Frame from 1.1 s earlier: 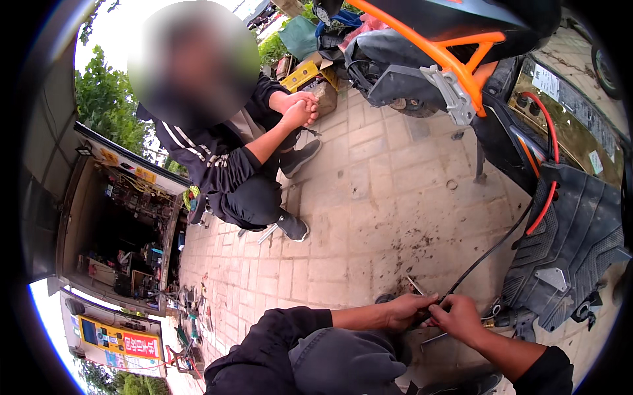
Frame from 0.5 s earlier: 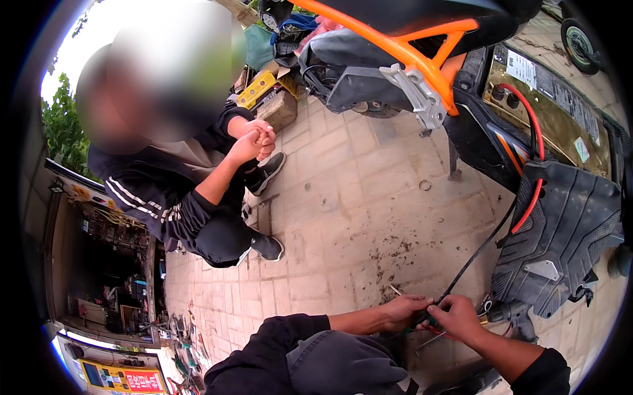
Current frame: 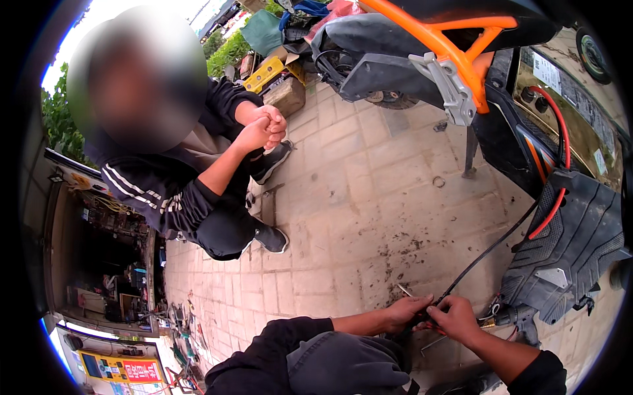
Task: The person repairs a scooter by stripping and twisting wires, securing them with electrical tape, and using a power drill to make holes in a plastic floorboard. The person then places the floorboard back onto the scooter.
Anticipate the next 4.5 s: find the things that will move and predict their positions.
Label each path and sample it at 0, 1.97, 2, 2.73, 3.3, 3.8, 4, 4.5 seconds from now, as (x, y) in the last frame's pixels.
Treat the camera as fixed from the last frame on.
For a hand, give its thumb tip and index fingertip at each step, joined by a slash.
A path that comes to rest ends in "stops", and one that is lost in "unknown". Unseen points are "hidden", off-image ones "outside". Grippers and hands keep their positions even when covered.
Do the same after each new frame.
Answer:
black battery cable: (483, 256) (487, 257) (488, 258) (480, 254) (484, 249) (490, 251) (492, 259) (483, 269)
red and black twisted cable with green end: (408, 329) (412, 332) (412, 333) (402, 330) (427, 319) (432, 322) (425, 315) (431, 316)
scrap of old black tape: hidden hidden hidden (439, 299) (444, 291) (451, 288) (457, 288) (447, 295)
left hand: (431, 297)/(433, 312) (437, 296)/(438, 311) (436, 297)/(438, 311) (426, 303)/(432, 311) (425, 310)/(431, 300) (425, 311)/(428, 303) (418, 293)/(419, 292) (434, 300)/(442, 279)
right hand: (431, 310)/(439, 314) (436, 310)/(445, 317) (437, 310)/(445, 316) (430, 309)/(438, 316) (434, 301)/(434, 310) (442, 290)/(441, 293) (452, 286)/(450, 289) (457, 288)/(438, 300)

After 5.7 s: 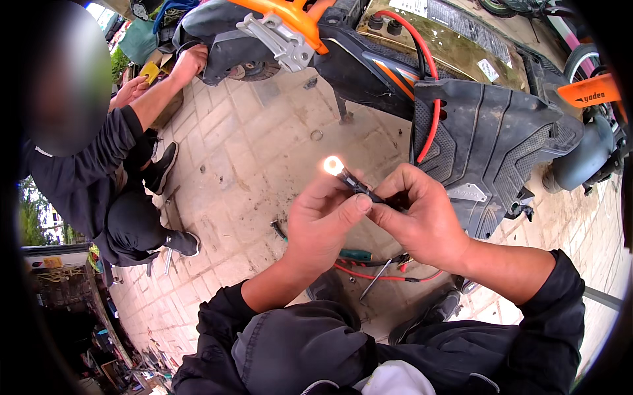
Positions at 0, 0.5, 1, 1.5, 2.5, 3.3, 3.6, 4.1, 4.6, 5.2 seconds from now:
black battery cable: (390, 202) (390, 201) (401, 200) (392, 221) (412, 156) (410, 154) (381, 216) (386, 220) (381, 210) (387, 219)
copper ring terminal: (334, 166) (353, 167) (359, 164) (356, 191) (343, 203) (344, 197) (340, 194) (340, 176) (345, 194) (344, 213)
scrap of old black tape: (353, 182) (367, 186) (373, 182) (370, 207) (358, 210) (359, 205) (355, 205) (354, 189) (359, 205) (364, 217)
left hand: (363, 204)/(359, 176) (364, 198)/(372, 186) (353, 192)/(354, 184) (354, 203)/(353, 199) (340, 208)/(343, 208) (342, 206)/(346, 203) (339, 206)/(342, 205) (335, 197)/(344, 195) (351, 207)/(349, 208) (350, 228)/(347, 219)
right hand: (370, 209)/(386, 204) (382, 207)/(373, 211) (382, 203)/(386, 198) (384, 216)/(386, 212) (385, 227)/(388, 220) (384, 221)/(387, 214) (374, 219)/(372, 208) (367, 204)/(358, 204) (368, 216)/(368, 214) (374, 219)/(376, 217)

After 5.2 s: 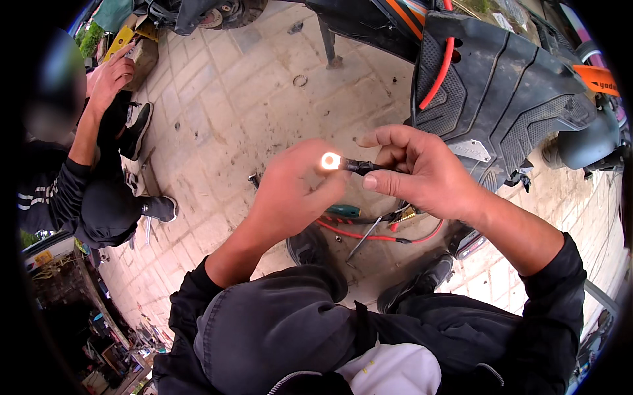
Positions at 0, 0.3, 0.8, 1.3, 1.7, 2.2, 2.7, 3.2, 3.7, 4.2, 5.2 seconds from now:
black battery cable: (384, 170) (416, 112) (417, 132) (408, 150) (413, 112) (411, 109) (414, 118) (409, 121) (412, 117) (412, 112) (412, 128)
copper ring terminal: (331, 161) (342, 170) (253, 109) (317, 148) (349, 168) (357, 163) (341, 164) (342, 174) (314, 147) (355, 179) (323, 177)
scrap of old black tape: (355, 166) (359, 167) (271, 99) (340, 156) (356, 182) (367, 182) (349, 178) (359, 186) (375, 180) (360, 160) (321, 161)
left hand: (338, 180)/(334, 168) (335, 172)/(342, 161) (271, 116)/(278, 112) (327, 169)/(338, 159) (348, 193)/(356, 177) (346, 196)/(344, 151) (332, 168)/(332, 158) (319, 166)/(327, 172) (297, 154)/(314, 154) (332, 174)/(348, 171) (308, 173)/(310, 166)
right hand: (368, 169)/(371, 167) (374, 171)/(384, 167) (376, 180)/(368, 188) (373, 169)/(372, 144) (368, 175)/(364, 165) (372, 167)/(372, 170) (358, 182)/(357, 183) (374, 190)/(376, 186) (386, 183)/(385, 178) (369, 173)/(374, 170) (371, 204)/(378, 193)

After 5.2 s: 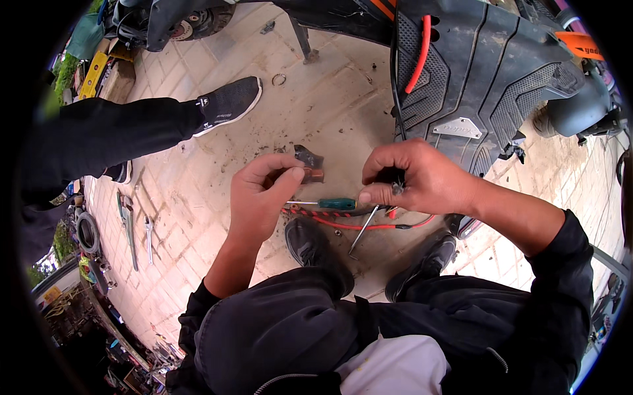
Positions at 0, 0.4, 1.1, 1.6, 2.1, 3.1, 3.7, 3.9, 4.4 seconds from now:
black battery cable: (399, 114) (454, 196) (451, 128) (443, 86) (403, 103) (331, 119) (319, 110) (336, 109) (350, 103)
copper ring terminal: (313, 175) (414, 154) hidden hidden hidden hidden hidden hidden hidden
scrap of old black tape: (309, 158) (418, 130) hidden hidden hidden hidden hidden hidden hidden
left hand: (297, 172)/(299, 165) (401, 136)/(396, 100) (500, 117)/(498, 113) (554, 167)/(549, 147) (466, 191)/(448, 172) (371, 192)/(378, 182) (352, 167)/(354, 154) (347, 157)/(347, 151) (357, 170)/(362, 154)
right hand: (365, 197)/(371, 185) (416, 216)/(423, 193) (447, 158)/(435, 151) (499, 155)/(486, 166) (571, 146)/(541, 144) (401, 196)/(409, 214) (438, 255)/(413, 227) (435, 229)/(430, 209) (454, 238)/(451, 218)

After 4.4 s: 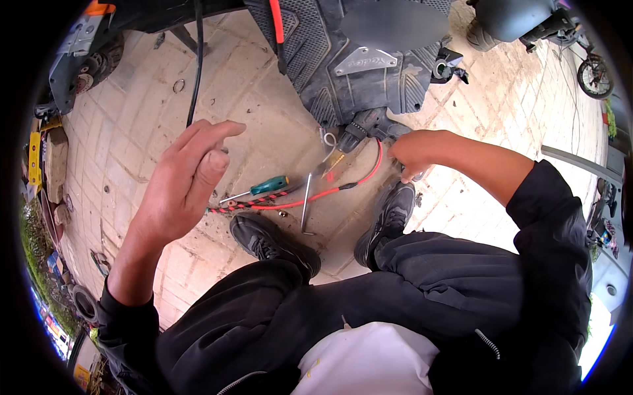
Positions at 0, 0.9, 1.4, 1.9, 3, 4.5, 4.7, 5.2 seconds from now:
black battery cable: (196, 89) (211, 85) (215, 78) (190, 1) (203, 15) outside outside outside
roll of black electrical tape: hidden (448, 62) (502, 46) hidden hidden hidden hidden hidden
left hand: (225, 153)/(234, 133) (248, 170)/(254, 155) (276, 146)/(282, 128) (344, 137)/(317, 21) (246, 91)/(247, 57) (215, 37)/(240, 10) (208, 38)/(233, 11) (229, 69)/(229, 65)
right hand: (408, 182)/(399, 162) (429, 72)/(443, 59) (487, 55)/(474, 44) outside/(315, 27) (297, 111)/(309, 63) (297, 30)/(302, 26) (300, 50)/(300, 42) (287, 49)/outside

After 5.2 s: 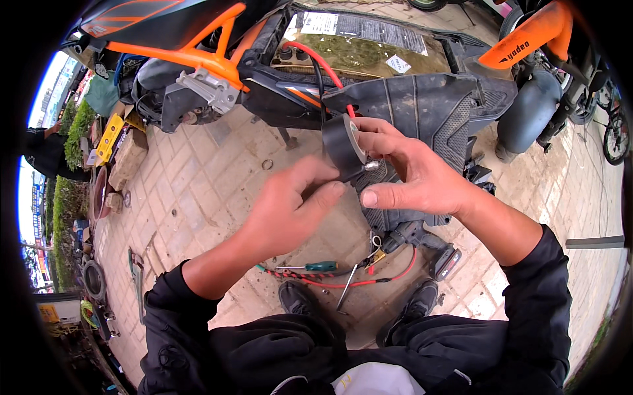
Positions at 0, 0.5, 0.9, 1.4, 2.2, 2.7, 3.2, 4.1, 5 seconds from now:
black battery cable: (323, 133) (315, 139) (330, 133) (322, 146) (323, 147) (331, 149) (328, 157) (332, 154) (330, 148)
roll of black electrical tape: (343, 145) (367, 175) (349, 166) (351, 151) (367, 177) (360, 164) (351, 145) (361, 165) (353, 215)
left hand: (335, 188)/(333, 184) (331, 184)/(329, 177) (324, 182)/(319, 177) (329, 197)/(334, 187) (320, 190)/(320, 180) (327, 193)/(328, 183) (328, 196)/(329, 188) (324, 196)/(322, 185) (335, 177)/(335, 176)
right hand: (366, 194)/(348, 151) (402, 198)/(362, 173) (362, 211)/(350, 182) (373, 189)/(355, 157) (369, 219)/(380, 189) (386, 194)/(363, 182) (377, 195)/(358, 146) (377, 198)/(356, 182) (344, 250)/(362, 217)

